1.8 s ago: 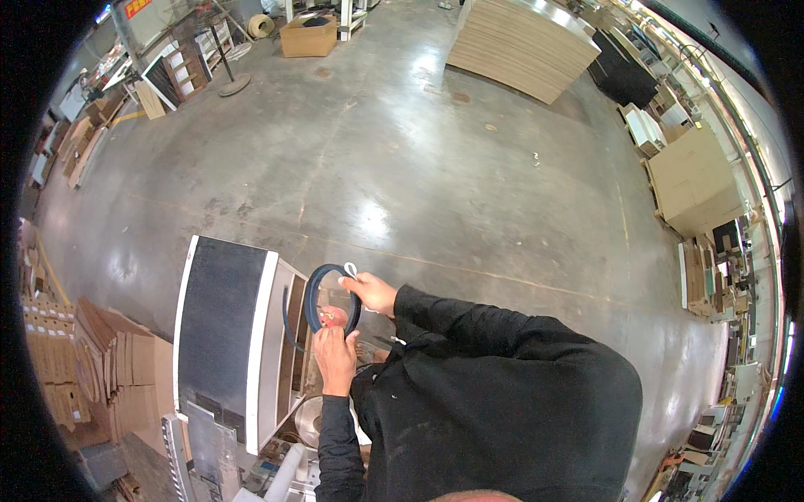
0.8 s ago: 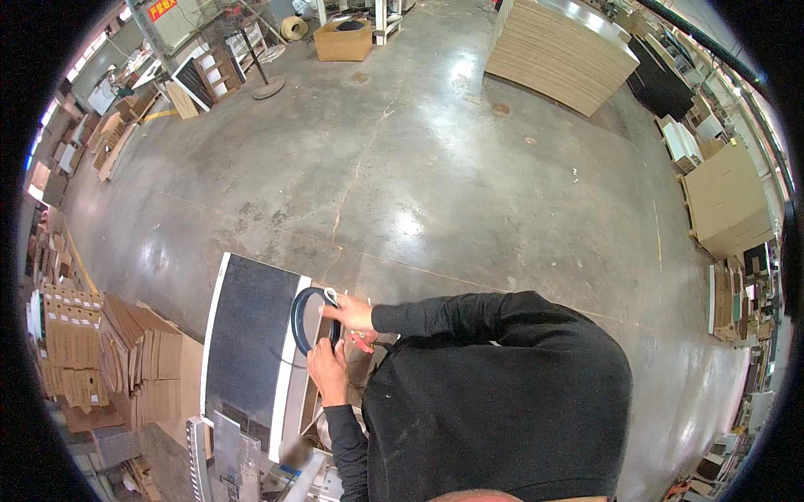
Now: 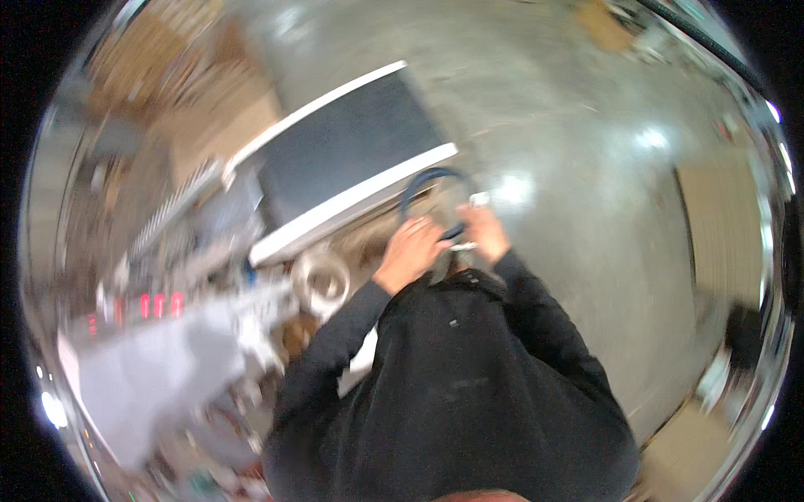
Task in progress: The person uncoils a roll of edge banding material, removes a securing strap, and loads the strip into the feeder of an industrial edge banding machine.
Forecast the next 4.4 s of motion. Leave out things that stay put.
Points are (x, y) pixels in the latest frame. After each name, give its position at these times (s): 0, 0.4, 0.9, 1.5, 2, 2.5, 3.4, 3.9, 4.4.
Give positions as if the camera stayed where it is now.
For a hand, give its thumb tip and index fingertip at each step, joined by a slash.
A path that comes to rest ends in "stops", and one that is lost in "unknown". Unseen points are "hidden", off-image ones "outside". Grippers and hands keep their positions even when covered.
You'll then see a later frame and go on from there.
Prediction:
dark blue edge banding coil: (436, 205) (332, 181) (300, 178) stops
white securing strap: (479, 201) (484, 230) (512, 258) (523, 241) (473, 231) (478, 197) (369, 207) (316, 182) (316, 182)
left hand: (447, 246)/(441, 230) (363, 204)/(354, 201) (327, 192)/(319, 183) (331, 217)/(312, 207) (476, 263)/(452, 242) (434, 307)/(438, 311) (424, 414)/(419, 412) (415, 427)/(413, 426) (429, 442)/(431, 441)
right hand: (462, 209)/(459, 217) (482, 229)/(477, 236) (505, 259)/(503, 264) (524, 234)/(518, 239) (467, 216)/(450, 220) (472, 175)/(455, 175) (364, 149)/(355, 153) (357, 329)/(351, 323) (332, 402)/(331, 399)

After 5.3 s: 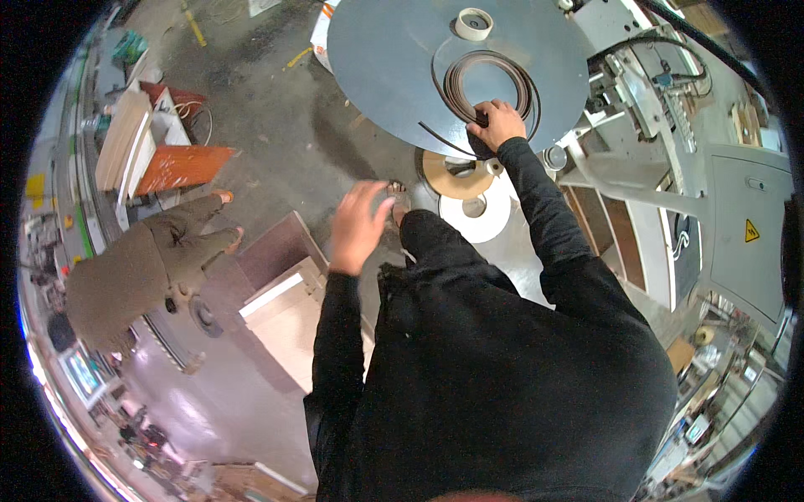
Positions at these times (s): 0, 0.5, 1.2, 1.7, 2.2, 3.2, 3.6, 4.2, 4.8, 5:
brown edge banding coil: (487, 90) (485, 77) (458, 7) (452, 15) (453, 17) (453, 14) (458, 25) (450, 24) stops
left hand: (390, 203)/(383, 185) (424, 142)/(426, 136) (367, 75)/(369, 73) (372, 75)/(375, 75) (370, 82)/(373, 80) (309, 67)/(312, 65) (417, 56)/(421, 59) (306, 63)/(310, 65) (339, 66)/(343, 64) (334, 71)/(340, 67)
right hand: (471, 125)/(480, 109) (449, 102)/(459, 98) (425, 33)/(438, 28) (435, 60)/(453, 53) (476, 53)/(500, 53) (474, 59)/(484, 51) (520, 50)/(528, 43) (446, 79)/(464, 79) (425, 66)/(443, 46) (429, 65)/(443, 51)

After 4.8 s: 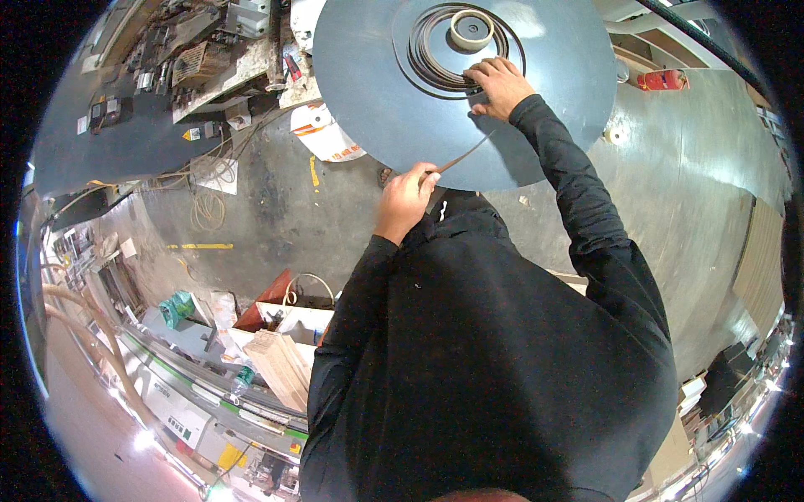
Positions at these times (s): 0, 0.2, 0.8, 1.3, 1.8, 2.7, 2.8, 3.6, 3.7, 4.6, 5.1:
brown edge banding coil: (457, 49) (458, 47) (469, 45) (449, 38) (453, 35) (405, 58) (401, 60) (416, 41) (425, 36) (331, 45) (293, 50)
left hand: (434, 177)/(430, 170) (436, 184)/(431, 175) (425, 165)/(421, 161) (349, 256)/(346, 255) (280, 304)/(280, 309) (230, 256)/(241, 249) (232, 253)/(243, 245) (189, 185)/(189, 182) (197, 171)/(198, 169) (205, 130)/(205, 132) (203, 116)/(202, 115)
right hand: (478, 100)/(468, 70) (475, 94)/(469, 72) (479, 88)/(478, 76) (469, 113)/(466, 91) (451, 124)/(449, 119) (276, 263)/(271, 256) (278, 260)/(274, 252) (571, 71)/(580, 69) (599, 81)/(608, 80) (227, 124)/(231, 117) (247, 105)/(251, 102)

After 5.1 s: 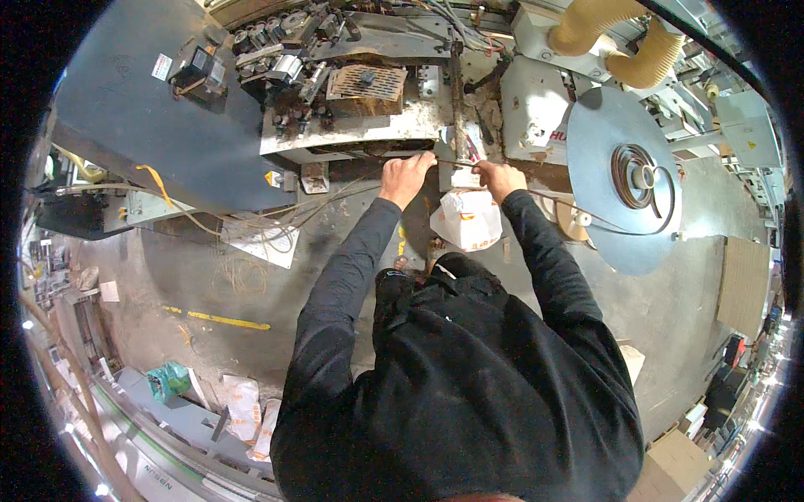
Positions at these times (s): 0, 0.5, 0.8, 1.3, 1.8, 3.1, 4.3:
brown edge banding coil: (633, 176) (633, 167) (625, 157) (621, 146) (620, 129) (614, 127) (590, 103)
left hand: (433, 162)/(427, 159) (412, 111)/(406, 123) (407, 92)/(403, 99) (400, 57)/(396, 57) (389, 34)/(384, 32) (381, 28)/(376, 33) (245, 165)/(244, 170)
right hand: (482, 174)/(478, 172) (495, 147)/(495, 162) (487, 133)/(488, 149) (478, 110)/(479, 113) (464, 62)/(469, 67) (464, 54)/(465, 54) (381, 37)/(393, 29)

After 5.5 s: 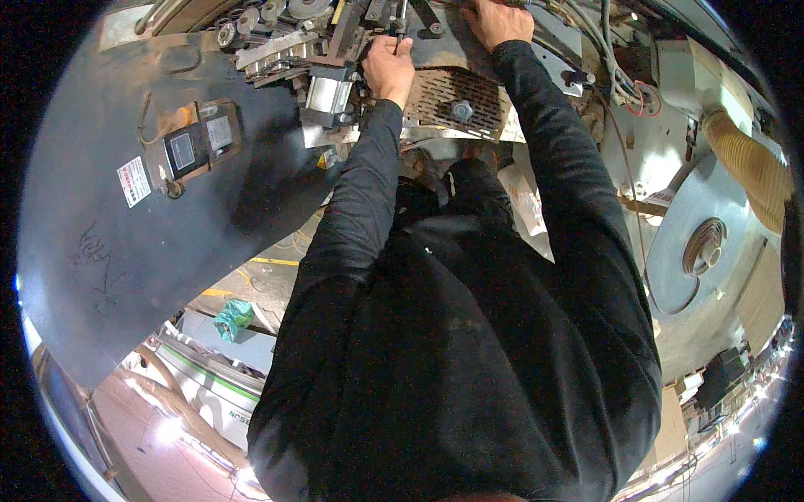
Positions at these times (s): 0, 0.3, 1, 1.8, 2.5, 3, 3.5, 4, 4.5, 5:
left hand: (409, 40)/(398, 45) (408, 40)/(396, 46) (408, 37)/(397, 52) (392, 36)/(408, 45) (415, 93)/(414, 107) (398, 141)/(400, 148) (385, 148)/(390, 158) (387, 153)/(390, 162) (382, 157)/(384, 163) (365, 141)/(367, 153)
right hand: (469, 12)/(479, 3) (468, 12)/(480, 2) (466, 12)/outside (465, 15)/(477, 5) (451, 25)/(465, 10) (415, 32)/(402, 45) (422, 36)/(416, 40) (423, 37)/(438, 48) (426, 33)/(446, 46) (419, 41)/(437, 54)

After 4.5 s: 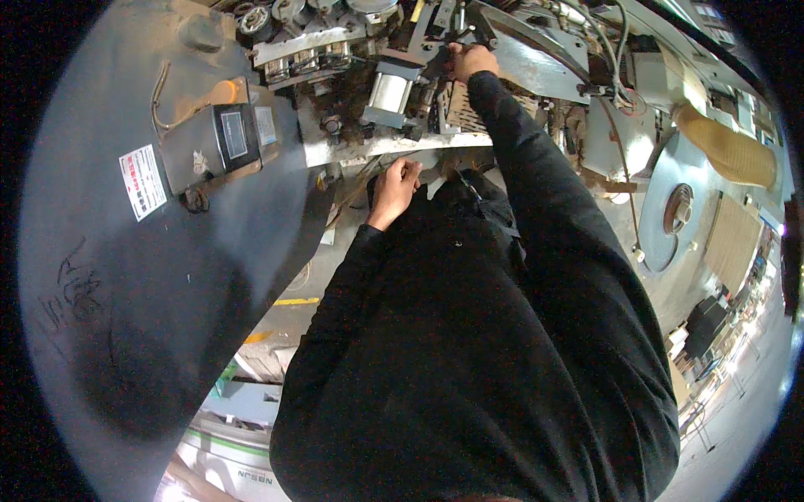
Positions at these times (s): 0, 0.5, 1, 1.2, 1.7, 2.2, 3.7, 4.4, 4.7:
left hand: (419, 165)/(416, 172) (411, 148)/(410, 161) (478, 131)/(470, 139) (460, 152)/(453, 160) (447, 153)/(436, 155) (463, 157)/(451, 157) (445, 223)/(435, 222) (358, 338)/(360, 333) (339, 343)/(341, 336)
right hand: (449, 46)/(462, 59) (446, 53)/(454, 67) (527, 168)/(527, 174) (539, 174)/(537, 180) (552, 176)/(554, 178) (536, 165)/(542, 160) (530, 173)/(531, 168) (446, 207)/(447, 201) (398, 230)/(400, 225)

